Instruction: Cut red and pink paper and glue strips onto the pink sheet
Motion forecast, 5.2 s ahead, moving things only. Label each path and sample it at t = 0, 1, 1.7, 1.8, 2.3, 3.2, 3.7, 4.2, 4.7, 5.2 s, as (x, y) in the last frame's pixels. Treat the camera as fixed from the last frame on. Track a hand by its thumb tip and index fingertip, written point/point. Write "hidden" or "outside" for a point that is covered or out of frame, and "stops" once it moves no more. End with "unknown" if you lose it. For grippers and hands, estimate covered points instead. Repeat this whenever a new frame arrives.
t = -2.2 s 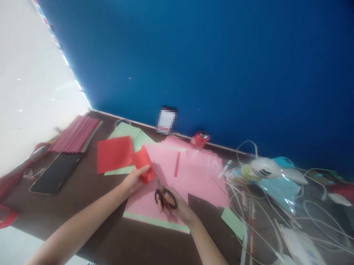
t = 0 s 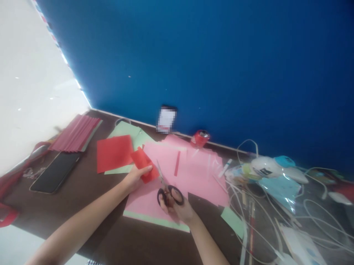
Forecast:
left hand: (152, 166)/(150, 158) (154, 171)/(150, 166) (154, 174)/(151, 168) (154, 173)/(151, 168) (154, 173)/(153, 167) (150, 167)/(151, 166) (152, 168)/(153, 162) (152, 170)/(151, 165) (152, 168)/(152, 162) (151, 167)/(151, 162)
right hand: (172, 188)/(162, 197) (176, 187)/(161, 193) (173, 188)/(161, 191) (174, 187)/(161, 191) (173, 186)/(163, 194) (174, 187)/(165, 191) (174, 188)/(163, 191) (170, 189)/(160, 200) (167, 190)/(157, 195) (165, 192)/(155, 197)

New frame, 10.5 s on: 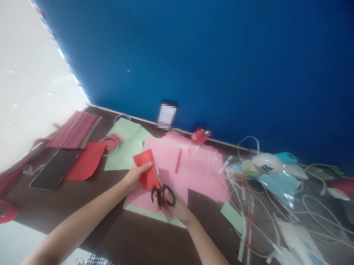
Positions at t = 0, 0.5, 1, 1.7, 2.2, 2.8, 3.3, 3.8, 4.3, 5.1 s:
black-handled scissors: (161, 188) (167, 190) (186, 176) (197, 167) (197, 166) (194, 163) stops
small folded red paper: (147, 169) (139, 161) (154, 171) (158, 186) (160, 186) (162, 179) (162, 183) (162, 181) (161, 180) (163, 183)
left hand: (152, 163)/(151, 161) (143, 155)/(144, 153) (153, 164)/(155, 162) (156, 168)/(156, 165) (159, 169)/(160, 164) (163, 163)/(166, 160) (157, 166)/(160, 168) (158, 164)/(160, 166) (157, 163)/(158, 165) (153, 166)/(158, 168)
right hand: (166, 188)/(155, 193) (174, 189)/(162, 197) (171, 178)/(177, 174) (191, 171)/(197, 170) (198, 174)/(197, 166) (166, 164)/(164, 169) (168, 171)/(170, 176) (167, 166)/(166, 172) (170, 172)/(172, 175) (172, 174)/(172, 177)

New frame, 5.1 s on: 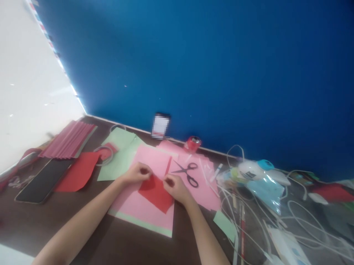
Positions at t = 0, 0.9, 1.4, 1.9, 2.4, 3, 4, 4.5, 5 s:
small folded red paper: (157, 192) (155, 183) (153, 182) (150, 184) (150, 191) (146, 194) (147, 194) stops
left hand: (147, 175)/(151, 177) (153, 169)/(146, 176) (152, 166)/(146, 174) (151, 169)/(153, 169) (154, 172)/(153, 177) (152, 174)/(151, 180) (152, 174)/(152, 179) (152, 173)/(150, 179) (152, 171)/(150, 177)
right hand: (166, 182)/(165, 186) (165, 177)/(164, 181) (163, 177)/(162, 175) (161, 176)/(160, 173) (158, 174)/(158, 173) stops

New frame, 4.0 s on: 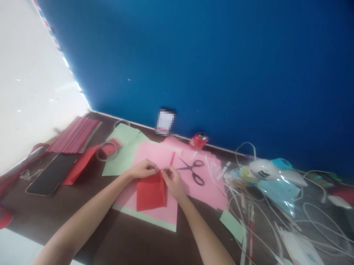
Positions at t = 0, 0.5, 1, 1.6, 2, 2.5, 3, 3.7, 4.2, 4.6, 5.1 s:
small folded red paper: (152, 191) (152, 190) (153, 189) (154, 188) (155, 189) (159, 176) (160, 174) (160, 173) (157, 170) (158, 170) (156, 167)
left hand: (156, 171)/(157, 176) (157, 169)/(155, 176) (156, 167)/(154, 174) (159, 170)/(153, 175) (158, 169)/(149, 172) (156, 163)/(158, 158) (159, 165)/(152, 145) (159, 165)/(155, 151) (158, 162)/(154, 151) (158, 162)/(153, 151) (155, 159)/(149, 149)
right hand: (163, 170)/(162, 171) (162, 171)/(162, 170) (163, 170)/(162, 170) (163, 171)/(163, 171) (162, 172)/(162, 173) (170, 166)/(170, 166) (169, 167)/(169, 169) (170, 167)/(169, 167) (172, 166)/(171, 167) (169, 167)/(169, 168) (173, 166)/(172, 167)

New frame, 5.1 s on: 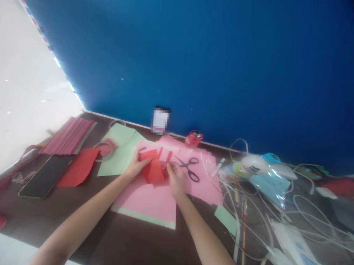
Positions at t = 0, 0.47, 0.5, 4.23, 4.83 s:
small folded red paper: (152, 166) (133, 149) stops
narrow red paper strip: (168, 160) (157, 168) (156, 170) (141, 154) hidden
roll of tape: (103, 151) hidden hidden (149, 171) (152, 172)
left hand: (150, 158)/(145, 148) (124, 146)/(118, 131) (127, 149)/(124, 134) (138, 167)/(140, 160) (148, 178)/(154, 167)
right hand: (168, 164)/(168, 165) (166, 170)/(162, 169) (165, 172)/(161, 170) (168, 190)/(157, 174) (160, 173)/(155, 164)

